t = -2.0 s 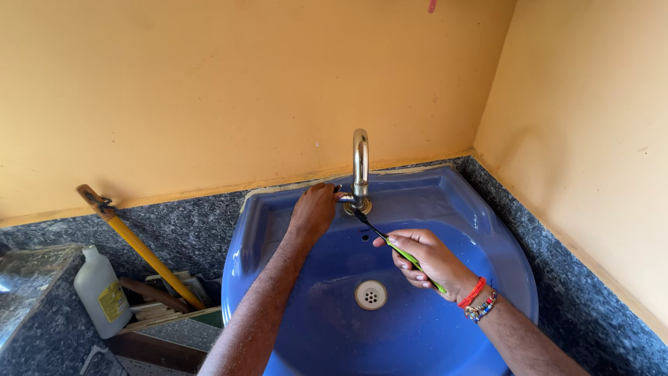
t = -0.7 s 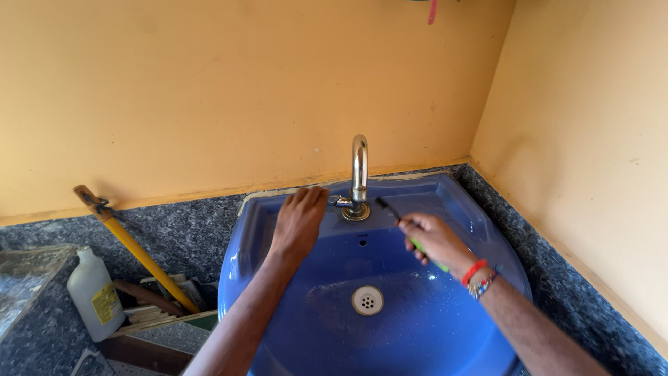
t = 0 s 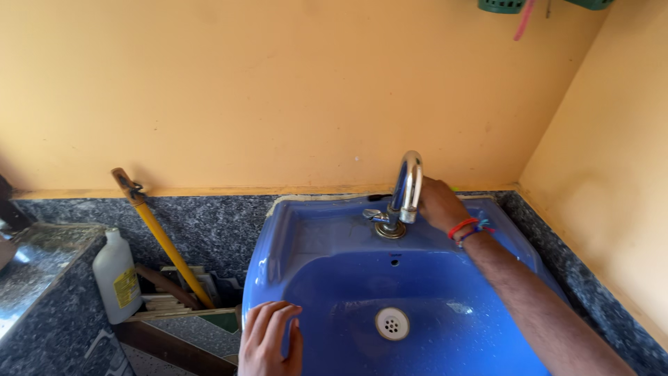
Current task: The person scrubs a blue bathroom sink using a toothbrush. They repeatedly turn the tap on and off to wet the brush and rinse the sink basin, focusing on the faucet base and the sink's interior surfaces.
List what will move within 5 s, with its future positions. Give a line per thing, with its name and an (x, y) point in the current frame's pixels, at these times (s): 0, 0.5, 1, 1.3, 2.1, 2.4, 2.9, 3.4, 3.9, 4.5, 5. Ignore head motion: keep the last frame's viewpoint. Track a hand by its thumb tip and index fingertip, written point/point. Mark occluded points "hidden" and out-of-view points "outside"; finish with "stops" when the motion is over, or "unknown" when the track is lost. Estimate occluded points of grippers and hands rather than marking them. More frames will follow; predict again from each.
green and black toothbrush: (415, 193) (397, 191) (394, 191) (394, 202) (390, 195) (389, 192) (394, 203) (393, 195) (386, 195) (392, 194) (374, 192)
left hand: (291, 321)/(293, 309) (295, 321)/(297, 310) (293, 321)/(296, 310) (292, 323)/(296, 312) (291, 321)/(297, 309) (299, 310)/(303, 290) (309, 240)/(309, 230) (301, 240)/(305, 232) stops
right hand: (414, 201)/(411, 193) (402, 192)/(400, 188) (399, 194)/(394, 187) (396, 208)/(390, 199) (405, 200)/(399, 192) (402, 194)/(396, 187) (412, 208)/(408, 206) (409, 193)/(408, 193) (400, 195)/(398, 190) (406, 195)/(407, 191) (381, 195)/(380, 191)

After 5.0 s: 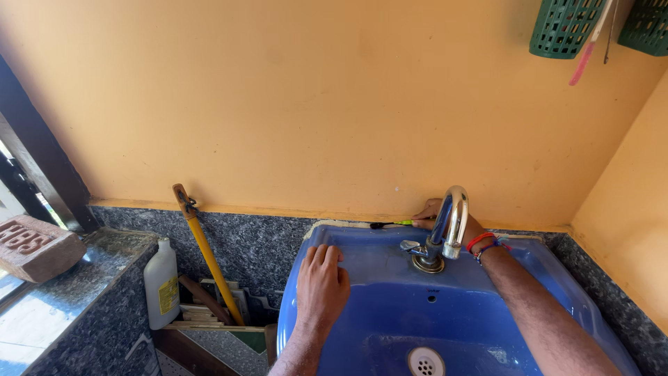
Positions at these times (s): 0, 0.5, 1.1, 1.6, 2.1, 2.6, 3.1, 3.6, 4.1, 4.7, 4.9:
green and black toothbrush: (409, 222) (426, 230) (421, 230) (413, 226) (461, 220) (460, 287) (403, 249) (391, 220) (366, 214) (368, 221) (353, 216)
left hand: (333, 267)/(337, 262) (330, 266)/(333, 262) (329, 267)/(332, 263) (332, 267)/(334, 261) (329, 267)/(333, 262) (331, 269)/(334, 265) (331, 270)/(333, 267) (329, 271)/(331, 265) (326, 269)/(329, 264) (323, 266)/(324, 262) (322, 267)/(323, 261)
right hand: (416, 227)/(415, 222) (436, 230)/(437, 224) (421, 226)/(423, 221) (422, 224)/(425, 220) (469, 218)/(472, 214) (477, 296)/(472, 286) (412, 262)/(415, 263) (386, 200)/(387, 207) (372, 201)/(373, 208) (367, 202)/(369, 209) (363, 204)/(360, 211)

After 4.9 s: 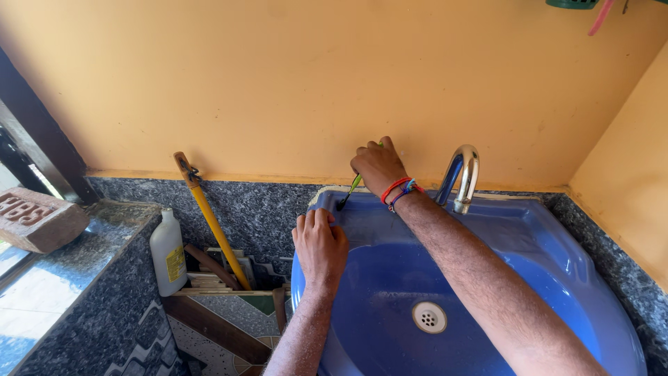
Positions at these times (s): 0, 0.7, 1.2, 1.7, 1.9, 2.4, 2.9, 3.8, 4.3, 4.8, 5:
green and black toothbrush: (357, 180) (377, 212) (380, 234) (383, 262) (392, 260) (384, 263) (379, 265) (370, 291) (395, 273) (407, 275) (416, 255)
left hand: (329, 228)/(329, 223) (324, 224)/(325, 221) (320, 224)/(322, 222) (321, 226)/(322, 222) (320, 227)/(323, 223) (318, 254)/(322, 253) stops
right hand: (366, 167)/(364, 174) (390, 222)/(391, 208) (388, 241)/(381, 236) (390, 271)/(381, 263) (399, 271)/(392, 265) (391, 275)/(386, 268) (391, 274)/(384, 264) (387, 296)/(374, 283) (405, 285)/(400, 280) (418, 276)/(416, 272) (427, 261)/(425, 258)

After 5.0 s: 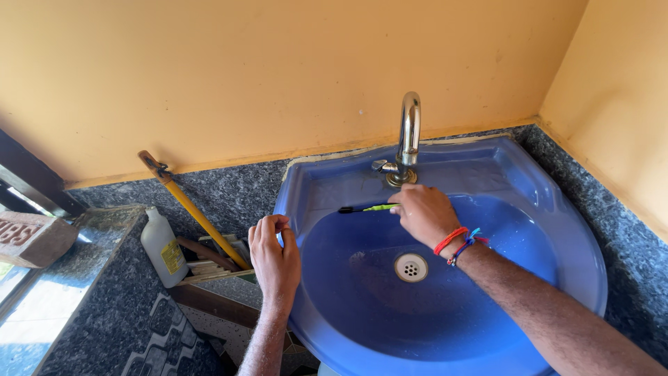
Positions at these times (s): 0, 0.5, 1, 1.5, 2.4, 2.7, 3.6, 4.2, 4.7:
green and black toothbrush: (382, 208) (357, 218) (341, 175) (314, 182) (323, 213) (323, 219) (316, 230) (335, 206) (345, 223)
left hand: (283, 228)/(286, 224) (282, 226)/(285, 225) (280, 227)/(283, 224) (269, 227)/(275, 225) (258, 228)/(265, 222) (257, 228)/(264, 222) (242, 231)/(255, 223) (248, 230)/(259, 223) (253, 227)/(263, 224)
right hand: (393, 211)/(391, 209) (368, 222)/(373, 232) (348, 183)/(345, 181) (327, 182)/(317, 178) (336, 210)/(322, 203) (336, 218)/(321, 209) (328, 225)/(315, 216) (344, 211)/(337, 207) (353, 229)/(345, 219)

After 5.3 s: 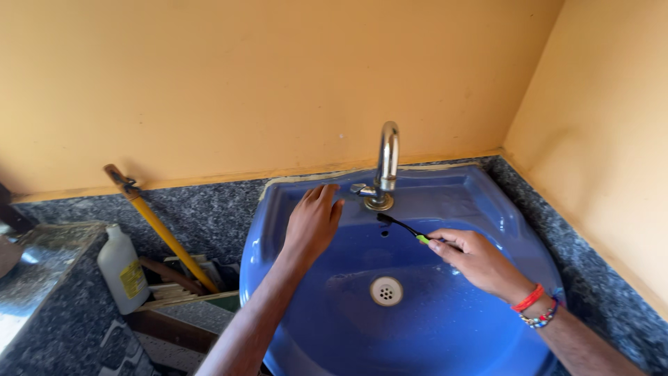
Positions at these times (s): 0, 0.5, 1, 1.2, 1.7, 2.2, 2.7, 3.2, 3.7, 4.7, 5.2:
green and black toothbrush: (423, 239) (426, 246) (427, 246) (428, 247) (423, 245) (427, 247) (435, 229) (417, 224) (414, 220) (427, 210) (413, 219)
left hand: (341, 200)/(335, 190) (368, 191)/(358, 190) (367, 184)/(354, 194) (367, 184)/(355, 194) (371, 178)/(353, 203) (368, 176)/(354, 197) (366, 185)/(346, 180) (294, 293)/(295, 281) (308, 301)/(310, 288) (321, 292)/(322, 287) (326, 287)/(325, 281)
right hand: (433, 247)/(425, 247) (437, 250)/(425, 256) (437, 248)/(425, 255) (437, 248)/(426, 255) (428, 247)/(422, 253) (433, 250)/(425, 250) (438, 237)/(437, 225) (421, 233)/(416, 226) (417, 230)/(413, 218) (429, 218)/(422, 208) (420, 226)/(410, 213)

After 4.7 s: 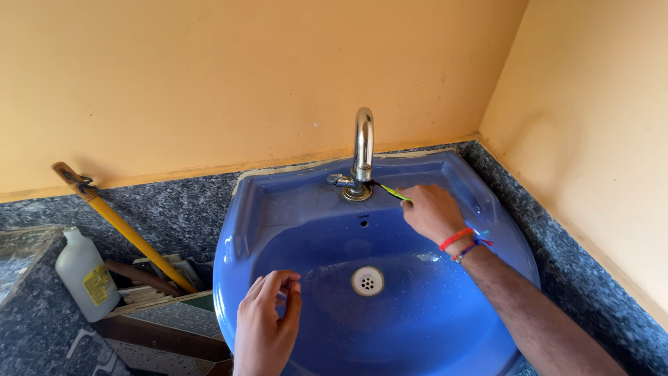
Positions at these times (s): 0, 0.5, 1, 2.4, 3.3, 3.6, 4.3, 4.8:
green and black toothbrush: (401, 196) (387, 206) (399, 202) (406, 214) (394, 198) (392, 200) (368, 207) (363, 207)
left hand: (295, 286)/(296, 281) (300, 281)/(299, 275) (308, 272)/(309, 268) (304, 250)/(307, 245) (306, 251)/(308, 245) (306, 251)/(309, 246) (302, 252)/(304, 248) (303, 253)/(305, 251)
right hand: (403, 204)/(396, 195) (394, 213)/(384, 201) (409, 209)/(399, 199) (421, 223)/(409, 213) (401, 208)/(395, 199) (395, 206)/(390, 201) (385, 227)/(382, 205) (380, 231)/(374, 198)

